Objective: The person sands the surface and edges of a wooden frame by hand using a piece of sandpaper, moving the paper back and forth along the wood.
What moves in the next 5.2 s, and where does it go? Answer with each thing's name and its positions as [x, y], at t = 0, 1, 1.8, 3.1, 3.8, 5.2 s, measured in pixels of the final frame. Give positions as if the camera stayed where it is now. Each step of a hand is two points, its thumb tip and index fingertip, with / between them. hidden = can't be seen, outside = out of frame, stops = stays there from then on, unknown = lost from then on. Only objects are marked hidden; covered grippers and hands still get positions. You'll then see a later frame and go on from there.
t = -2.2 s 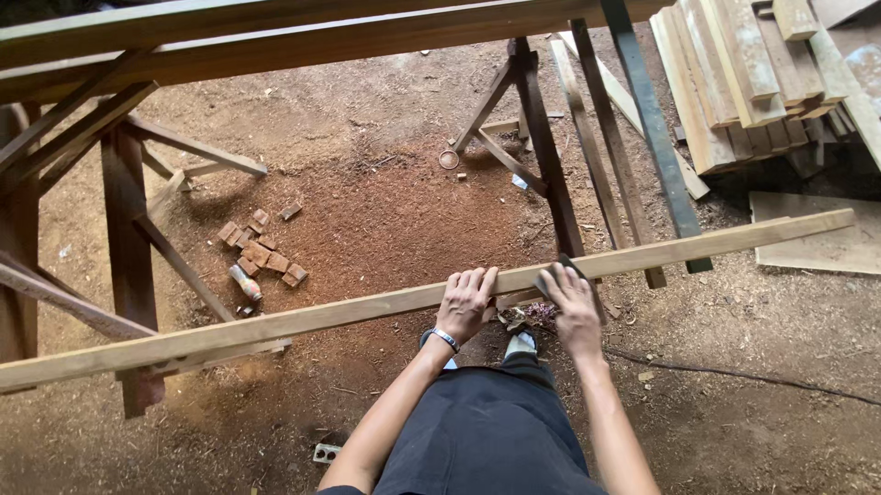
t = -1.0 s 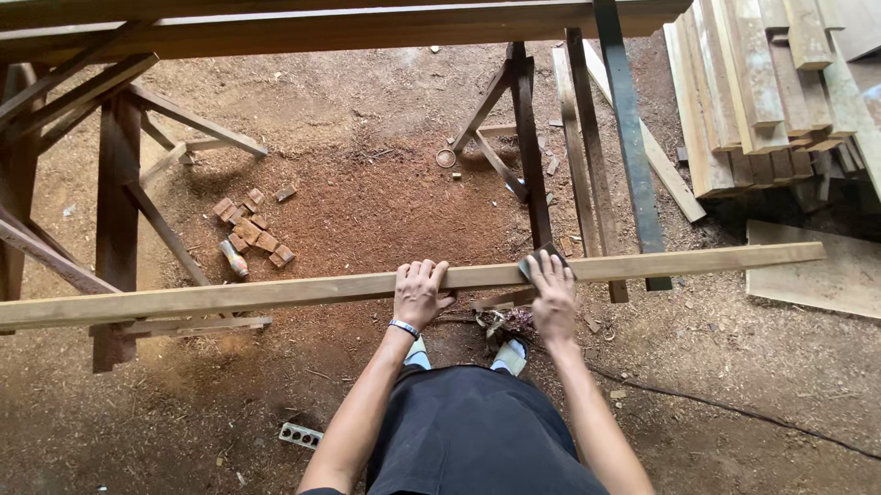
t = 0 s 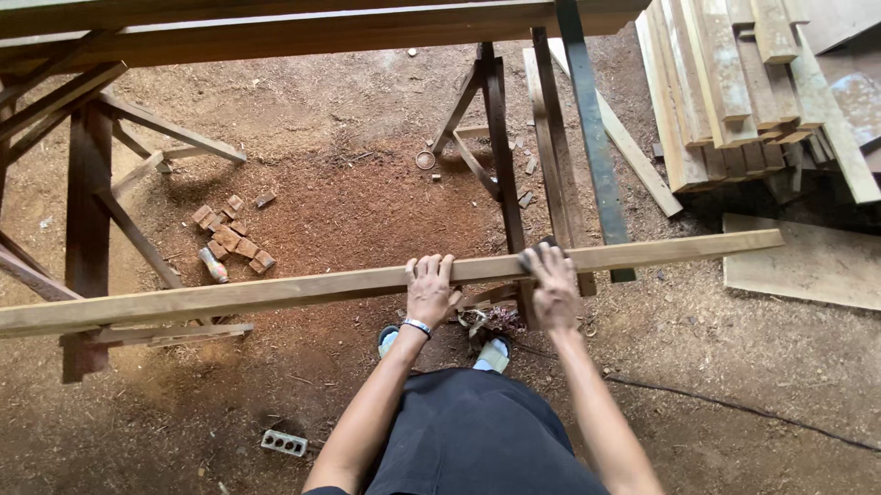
dark folded piece of sandpaper: [540, 254] [568, 264] [519, 278] [549, 253] [578, 267] [572, 268]
left hand: [460, 294]/[449, 256] [461, 294]/[446, 259] [464, 291]/[454, 259] [520, 284]/[510, 245] [514, 284]/[509, 249] [531, 281]/[526, 246]
right hand: [550, 276]/[527, 253] [572, 281]/[554, 261] [542, 298]/[514, 271] [563, 275]/[539, 252] [592, 279]/[570, 263] [587, 287]/[562, 263]

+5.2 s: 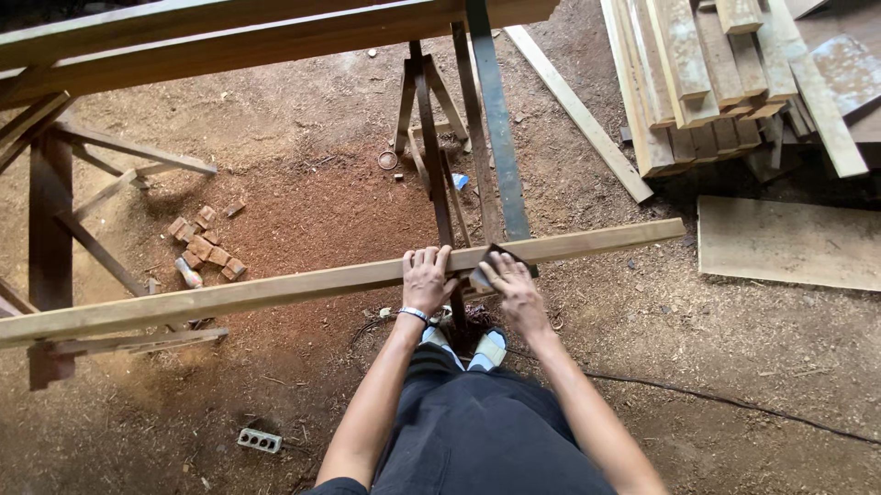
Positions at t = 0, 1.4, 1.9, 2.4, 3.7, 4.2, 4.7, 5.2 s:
dark folded piece of sandpaper: [496, 265] [508, 262] [552, 252] [572, 243] [555, 260] [566, 260] [578, 256] [604, 253]
left hand: [456, 281]/[446, 245] [448, 284]/[442, 249] [458, 286]/[437, 252] [490, 270]/[459, 240] [522, 282]/[510, 238] [528, 288]/[525, 240] [523, 285]/[522, 241] [525, 280]/[524, 238]
right hand: [513, 284]/[484, 261] [527, 277]/[498, 257] [559, 271]/[535, 252] [579, 265]/[552, 239] [578, 277]/[546, 256] [596, 282]/[568, 253] [599, 269]/[570, 251] [630, 270]/[595, 250]

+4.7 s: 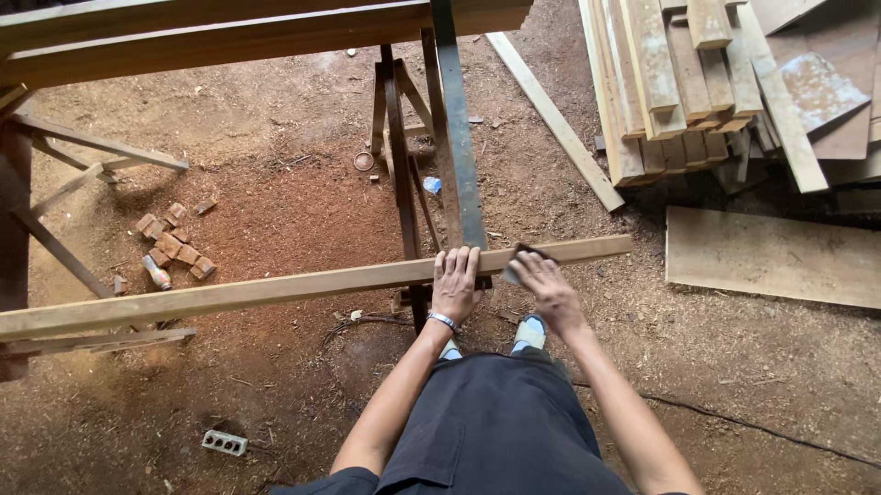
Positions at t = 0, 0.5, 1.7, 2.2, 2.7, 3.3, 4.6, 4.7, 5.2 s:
dark folded piece of sandpaper: [527, 263] [551, 261] [560, 248] [567, 247] [578, 254] [593, 243] [576, 260] [588, 252] [589, 239]
left hand: [476, 290]/[475, 246] [478, 284]/[476, 244] [481, 281]/[473, 245] [483, 280]/[472, 246] [480, 275]/[466, 250] [475, 268]/[462, 245] [480, 278]/[469, 242] stops
right hand: [547, 276]/[519, 258] [575, 278]/[543, 258] [583, 269]/[563, 248] [590, 269]/[570, 244] [605, 269]/[583, 249] [609, 266]/[587, 243] [597, 273]/[579, 255] [605, 268]/[589, 250] [570, 281]/[561, 242]

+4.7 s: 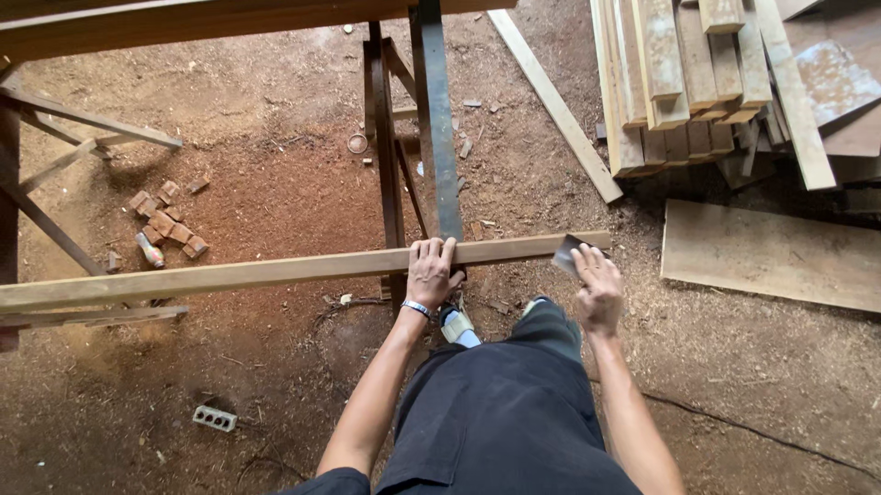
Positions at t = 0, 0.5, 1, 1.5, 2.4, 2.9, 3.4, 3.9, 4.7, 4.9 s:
dark folded piece of sandpaper: [573, 254] [575, 241] [565, 241] [560, 257] [579, 262] [591, 254] [594, 252] [587, 255] [575, 267] [535, 272]
left hand: [461, 276]/[452, 242] [458, 279]/[449, 245] [460, 281]/[450, 246] [461, 282]/[450, 247] [457, 287]/[447, 253] [456, 290]/[446, 255] [453, 290]/[442, 255] stops
right hand: [590, 272]/[574, 252] [554, 283]/[546, 243] [558, 261]/[552, 234] [571, 279]/[555, 247] [590, 276]/[577, 242] [596, 278]/[584, 240] [599, 271]/[590, 239] [583, 274]/[579, 245] [577, 288]/[563, 255] [551, 299]/[540, 267]

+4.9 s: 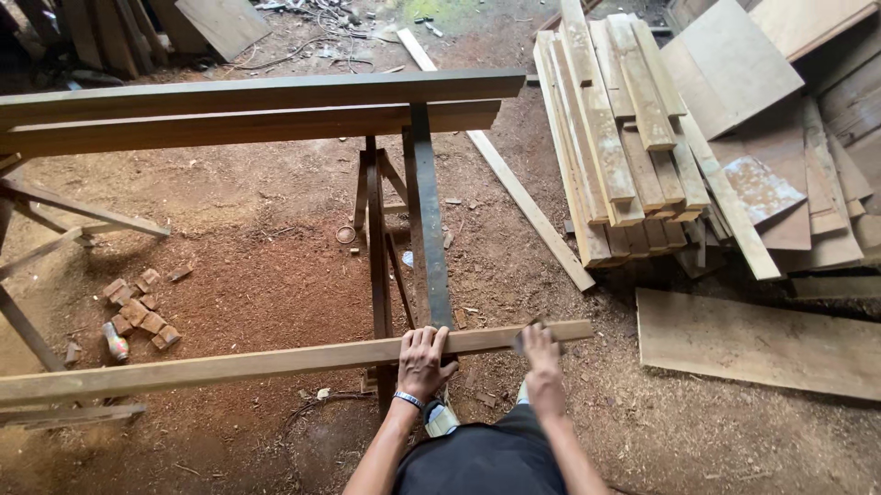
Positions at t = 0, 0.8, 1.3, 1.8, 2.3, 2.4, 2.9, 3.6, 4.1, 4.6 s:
dark folded piece of sandpaper: [531, 337] [554, 324] [557, 324] [540, 322] [546, 324] [548, 337] [553, 338] [536, 324] [537, 328] [515, 326]
right hand: [548, 362]/[536, 332] [556, 338]/[536, 311] [565, 349]/[553, 313] [559, 348]/[544, 314] [563, 353]/[547, 315] [563, 359]/[544, 324] [570, 358]/[552, 326] [543, 339]/[524, 314] [550, 344]/[527, 322] [537, 348]/[512, 321]

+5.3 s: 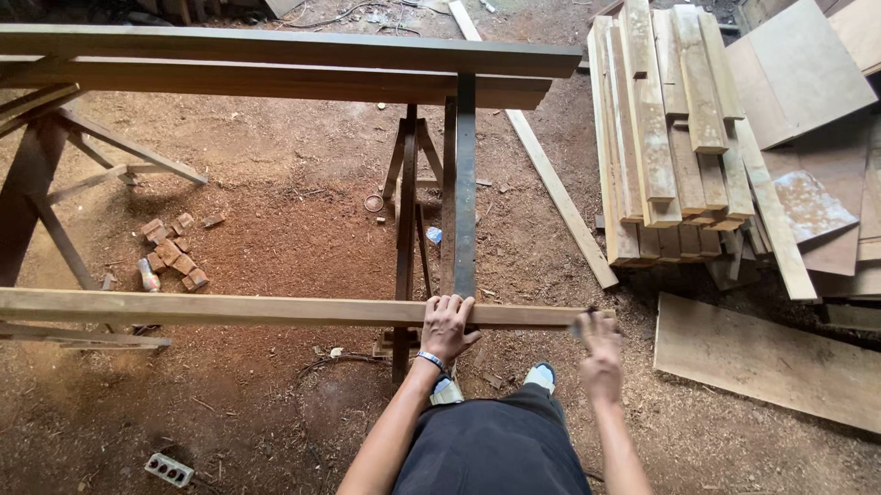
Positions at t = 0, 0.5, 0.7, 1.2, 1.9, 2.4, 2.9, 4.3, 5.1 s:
dark folded piece of sandpaper: [591, 323] [598, 322] [539, 312] [555, 315] [593, 312] [588, 311] [592, 321] [581, 326] [584, 313]
left hand: [477, 336]/[468, 302] [477, 336]/[468, 301] [477, 336]/[468, 302] [476, 337]/[465, 303] [472, 335]/[467, 299] [470, 336]/[466, 301] [464, 333]/[465, 303] [497, 342]/[492, 307] [579, 334]/[582, 306]
right hand: [599, 349]/[577, 315] [605, 345]/[589, 311] [557, 333]/[537, 307] [573, 343]/[556, 310] [601, 342]/[584, 309] [588, 332]/[566, 303] [599, 345]/[583, 312] [591, 349]/[572, 316] [594, 311]/[588, 289]

